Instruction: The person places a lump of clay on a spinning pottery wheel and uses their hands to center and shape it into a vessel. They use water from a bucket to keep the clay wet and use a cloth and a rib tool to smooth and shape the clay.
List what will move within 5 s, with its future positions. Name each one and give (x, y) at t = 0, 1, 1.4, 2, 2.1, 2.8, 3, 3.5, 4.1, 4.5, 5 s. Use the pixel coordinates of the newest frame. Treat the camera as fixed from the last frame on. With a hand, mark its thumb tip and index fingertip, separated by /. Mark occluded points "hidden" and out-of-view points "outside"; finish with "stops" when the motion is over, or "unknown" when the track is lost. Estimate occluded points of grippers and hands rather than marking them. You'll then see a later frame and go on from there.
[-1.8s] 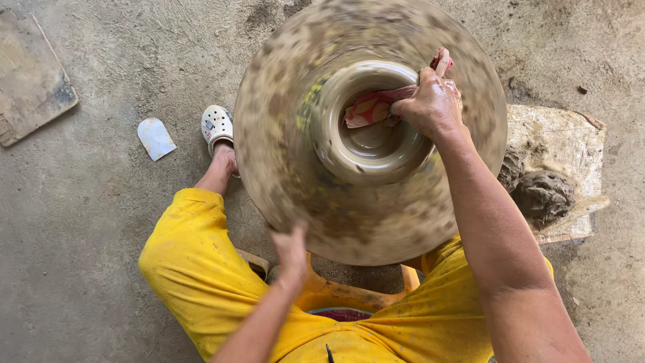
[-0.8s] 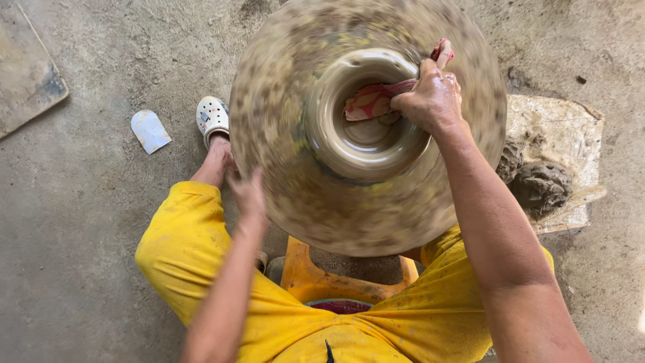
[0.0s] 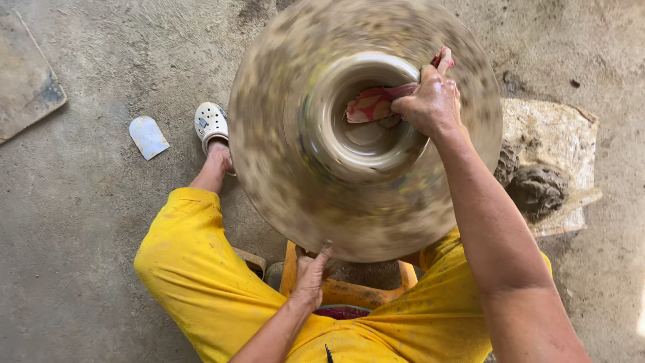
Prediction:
red patterned cloth: (379, 103) (381, 103) (380, 104) (381, 100) (379, 101) (385, 102) (383, 98) (384, 94) stops
left hand: (317, 236)/(295, 227) (240, 149)/(233, 147) (240, 141)/(212, 132) (262, 184)/(247, 183) (215, 129)/(199, 125) (239, 129)/(214, 120) (297, 215)/(280, 212) (267, 185)/(245, 181) (269, 179)/(261, 180) (222, 129)/(193, 126) (274, 197)/(236, 184)
right hand: (397, 104)/(418, 84) (402, 108)/(421, 90) (401, 110)/(418, 93) (399, 108)/(416, 92) (400, 105)/(416, 92) (401, 109)/(418, 92) (404, 103)/(420, 89) (403, 100)/(422, 83) (407, 100)/(425, 86) stops

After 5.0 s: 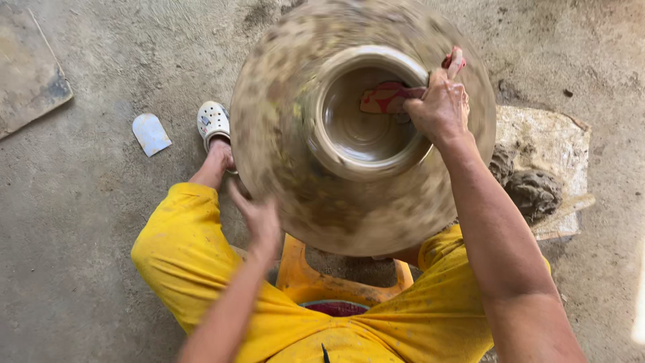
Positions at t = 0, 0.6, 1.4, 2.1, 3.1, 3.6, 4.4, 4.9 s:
clay pot: (370, 113) (366, 109) (363, 110) (366, 107) (361, 103) (364, 107) stops
red patterned cloth: (391, 98) (390, 93) (389, 92) (393, 87) (390, 83) stops
left hand: (275, 196)/(236, 183) (277, 198)/(252, 204) (234, 131)/(211, 122) (267, 173)/(236, 171) (224, 123)/(218, 123) (384, 284)/(382, 262) (248, 118)/(213, 100) (243, 143)/(203, 136)
right hand: (411, 101)/(425, 88) (407, 96)/(425, 86) (406, 97)/(426, 84) (407, 92)/(430, 78) (405, 92)/(428, 76) (408, 88)/(427, 68) (409, 84)/(431, 61) (407, 82)/(427, 61)

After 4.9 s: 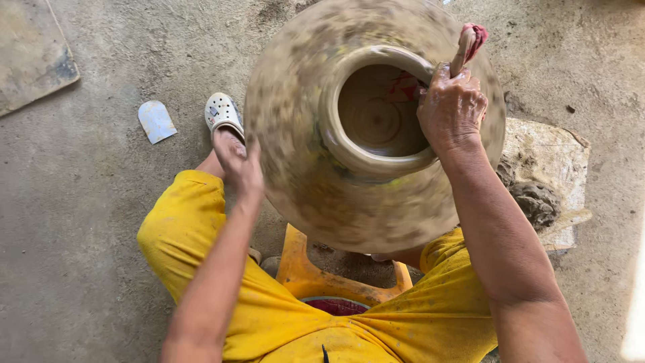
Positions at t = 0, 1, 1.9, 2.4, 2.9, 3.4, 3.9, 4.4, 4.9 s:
left hand: (256, 141)/(216, 132) (382, 275)/(381, 274) (271, 110)/(268, 89) (381, 287)/(381, 276) (300, 159)/(300, 147) (388, 290)/(389, 287) (386, 293)/(382, 278) (383, 297)/(382, 280) (388, 301)/(381, 282)
right hand: (424, 90)/(446, 71) (435, 85)/(446, 63) (446, 85)/(449, 71) (442, 84)/(446, 68) (444, 79)/(450, 62) (443, 73)/(448, 55) (443, 78)/(452, 52) (450, 76)/(453, 42) (442, 73)/(445, 31)

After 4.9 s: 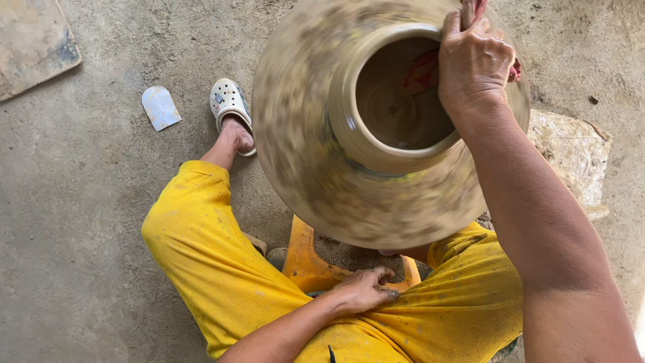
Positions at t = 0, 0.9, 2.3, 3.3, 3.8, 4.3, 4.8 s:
round pottery wheel: (390, 112) (383, 110) (392, 112) (380, 109) (417, 149) (408, 160) (400, 149)
red patterned cloth: (424, 72) (425, 70) (431, 63) (447, 54) outside (506, 324) (506, 324)
left hand: (396, 292)/(389, 273) (383, 283)/(384, 272) (386, 284)/(383, 269) (378, 284)/(377, 265) (349, 288)/(359, 266) (356, 308)/(366, 283) (337, 283)/(344, 263)
right hand: (461, 56)/(467, 9) (430, 76)/(481, 23) (455, 49)/(474, 61) (499, 44)/(495, 55) outside (495, 325)/(497, 315) (468, 320)/(478, 316)

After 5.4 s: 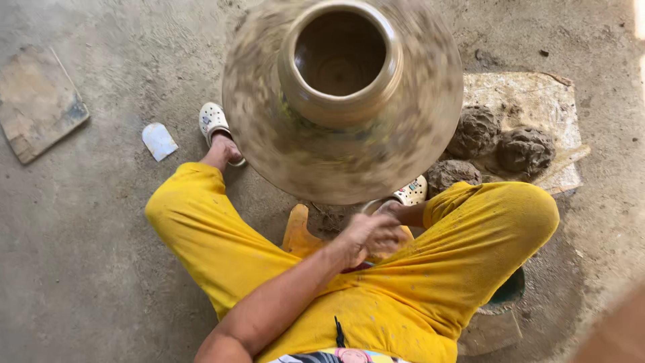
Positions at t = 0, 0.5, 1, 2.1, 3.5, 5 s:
round pottery wheel: (342, 86) (347, 78) (347, 76) (354, 82) (349, 83) (347, 82)
clay pot: (340, 63) (340, 63) (347, 55) stops
orange rib tool: (464, 174) (422, 80) (420, 78) (422, 83) (420, 73) (409, 68)
left hand: (384, 215)/(383, 215) (384, 233)/(386, 222) (306, 151)/(299, 143) (380, 8)/(375, 53) (379, 6)/(377, 47) (378, 8)/(392, 36)
right hand: (507, 176)/(505, 170) (406, 85)/(413, 78) (401, 88)/(408, 78) (407, 92)/(419, 66) (410, 79)/(414, 58) (410, 77)/(414, 52)

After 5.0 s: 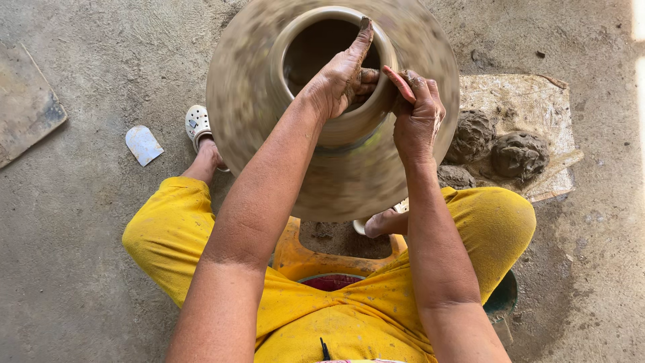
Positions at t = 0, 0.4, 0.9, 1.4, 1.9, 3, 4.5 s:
round pottery wheel: (333, 97) (332, 97) (332, 95) (333, 96) (334, 96) (335, 95) (338, 78)
orange rib tool: (398, 86) (394, 85) (389, 84) (385, 86) (380, 88) (374, 93) hidden
left hand: (364, 22)/(382, 47) (362, 25)/(370, 52) (363, 24)/(371, 49) (363, 28)/(367, 50) (362, 28)/(368, 49) (372, 33)/(377, 66) (256, 171)/(239, 172)
right hand: (400, 94)/(404, 69) (401, 94)/(402, 69) (402, 94)/(397, 70) (402, 94)/(395, 71) (399, 93)/(393, 70) (397, 98)/(387, 75) (560, 132)/(586, 104)

